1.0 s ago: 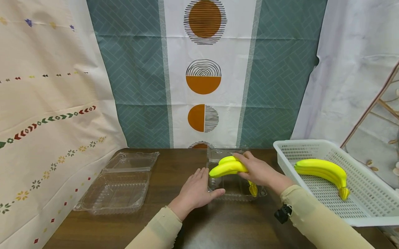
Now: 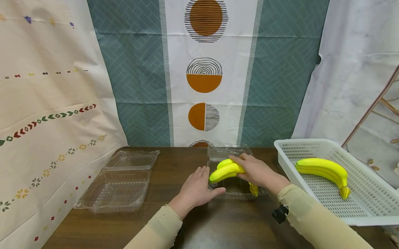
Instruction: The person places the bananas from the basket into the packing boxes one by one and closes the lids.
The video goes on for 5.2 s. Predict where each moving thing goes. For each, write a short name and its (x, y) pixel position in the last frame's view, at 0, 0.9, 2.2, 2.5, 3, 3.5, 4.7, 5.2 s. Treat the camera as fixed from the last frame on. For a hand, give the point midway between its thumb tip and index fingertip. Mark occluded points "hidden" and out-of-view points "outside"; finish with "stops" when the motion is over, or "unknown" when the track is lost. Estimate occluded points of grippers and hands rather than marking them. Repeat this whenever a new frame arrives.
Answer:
right hand: (232, 167) (230, 171) (236, 166) (239, 165) (243, 163) (245, 161) unknown

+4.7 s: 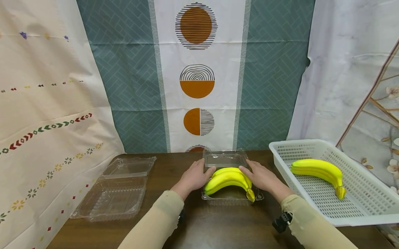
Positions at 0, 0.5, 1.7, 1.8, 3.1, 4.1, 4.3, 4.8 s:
left hand: (207, 164) (207, 165) (207, 162) (207, 162) (205, 155) stops

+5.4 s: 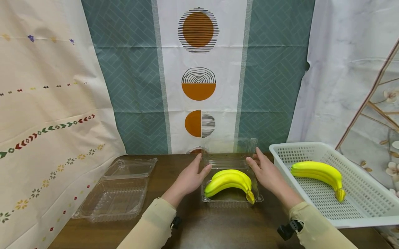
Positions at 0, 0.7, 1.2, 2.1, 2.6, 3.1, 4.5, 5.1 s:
clear plastic clamshell box: (230, 175) (231, 177) (231, 178) (231, 181) stops
right hand: (250, 153) (252, 156) (253, 160) (255, 167) (257, 168) (259, 170) (256, 180) (256, 183)

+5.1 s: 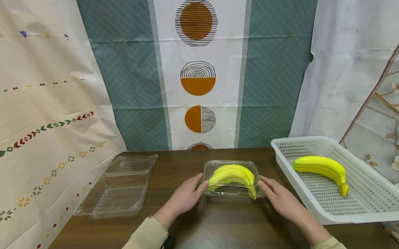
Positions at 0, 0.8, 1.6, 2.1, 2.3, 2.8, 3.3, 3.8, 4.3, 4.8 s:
left hand: (204, 179) (203, 184) (203, 185) (202, 192) (201, 193) stops
right hand: (257, 179) (258, 183) (259, 185) (259, 190) (259, 191) stops

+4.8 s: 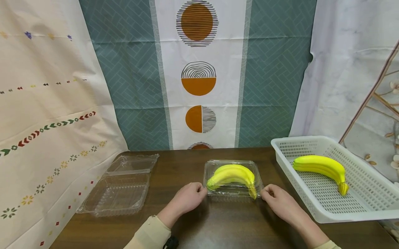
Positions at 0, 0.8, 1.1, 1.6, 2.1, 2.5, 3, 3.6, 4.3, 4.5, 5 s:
yellow banana bunch: (232, 174) (232, 174) (232, 174) (232, 174) (232, 174) (232, 174) (233, 173) (235, 170) (238, 166) (238, 166) (239, 163)
clear plastic clamshell box: (233, 180) (233, 179) (233, 179) (233, 179) (233, 179) (233, 179) (234, 178) (236, 176) (238, 172) (238, 171) (239, 168)
left hand: (201, 195) (202, 190) (203, 186) (208, 183) (212, 186) (212, 188) (213, 187) (216, 184) unknown
right hand: (259, 193) (259, 183) (257, 182) (251, 186) (248, 192) (247, 193) (247, 192) (249, 188) (250, 182) (250, 180) (250, 176)

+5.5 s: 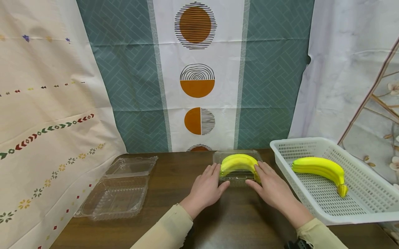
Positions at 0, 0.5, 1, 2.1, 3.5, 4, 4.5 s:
yellow banana bunch: (239, 163) (240, 160) (240, 157) (243, 153) stops
clear plastic clamshell box: (239, 167) (240, 165) (240, 162) (242, 157) stops
left hand: (222, 174) (223, 171) (225, 168) (227, 161) (228, 158) stops
right hand: (249, 174) (250, 171) (251, 167) (252, 161) (252, 160) (252, 160) (249, 161)

